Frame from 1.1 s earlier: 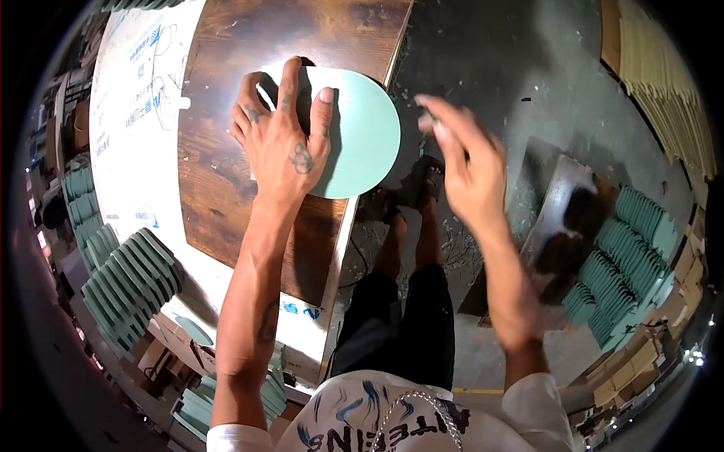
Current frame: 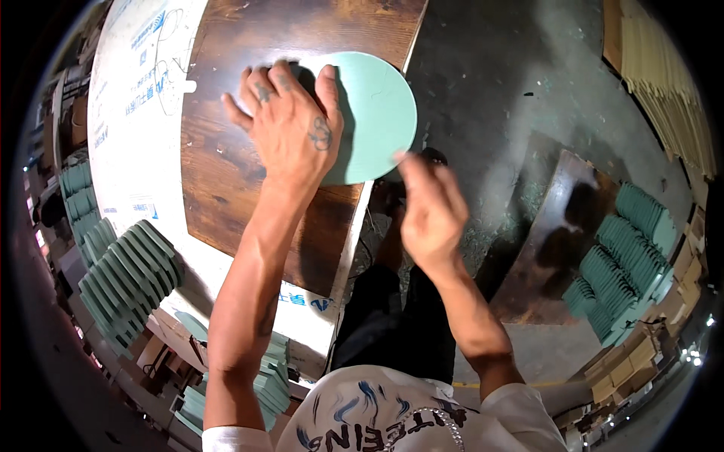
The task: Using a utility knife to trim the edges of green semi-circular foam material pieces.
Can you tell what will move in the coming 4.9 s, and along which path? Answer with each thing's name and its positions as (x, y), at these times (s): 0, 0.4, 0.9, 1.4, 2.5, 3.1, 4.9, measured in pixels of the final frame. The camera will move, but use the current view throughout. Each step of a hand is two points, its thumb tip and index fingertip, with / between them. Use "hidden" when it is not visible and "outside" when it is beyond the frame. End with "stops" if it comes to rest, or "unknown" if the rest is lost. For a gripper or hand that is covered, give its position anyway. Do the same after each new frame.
green semi-circular foam piece: (348, 118) (342, 131) (342, 131) (349, 134) (347, 152) (359, 172) (362, 159)
yellow and black utility knife: (458, 99) (458, 93) (449, 119) hidden (444, 153) (446, 122) (458, 116)
left hand: (328, 74)/(280, 70) (315, 88)/(295, 60) (315, 85)/(293, 62) (337, 96)/(319, 72) (319, 86)/(261, 72) (367, 131)/(369, 104) (311, 116)/(315, 78)
right hand: (412, 183)/(401, 151) (427, 98)/(385, 80) (419, 115)/(394, 81) (415, 192)/(399, 165) (431, 151)/(416, 119) (447, 129)/(431, 97) (419, 125)/(372, 130)

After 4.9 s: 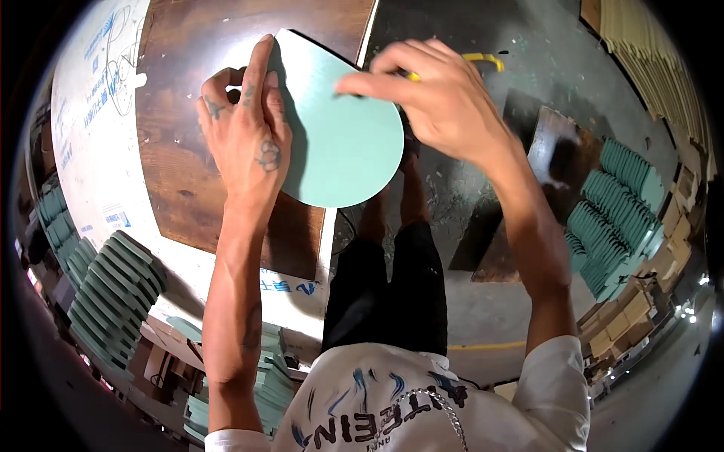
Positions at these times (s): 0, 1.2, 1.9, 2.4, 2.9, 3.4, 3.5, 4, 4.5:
green semi-circular foam piece: (331, 127) (329, 126) (328, 144) (331, 145) (331, 142) (337, 147) (350, 153) (307, 294) outside
yellow and black utility knife: (436, 70) (443, 170) (408, 31) (462, 191) (425, 237) (419, 229) (430, 252) (437, 386) (581, 451)
left hand: (271, 87)/(271, 45) (276, 82)/(264, 76) (282, 95)/(281, 79) (284, 93)/(283, 79) (272, 93)/(274, 77) (267, 120)/(216, 111) (310, 181)/(273, 164) (262, 333)/(284, 326) (78, 369)/(98, 348)
right hand: (391, 83)/(339, 93) (411, 184)/(367, 192) (375, 48)/(305, 59) (426, 213)/(393, 214) (397, 249)/(363, 244) (392, 170)/(401, 180) (408, 185)/(424, 204) (407, 366)/(416, 330) outside/(558, 436)

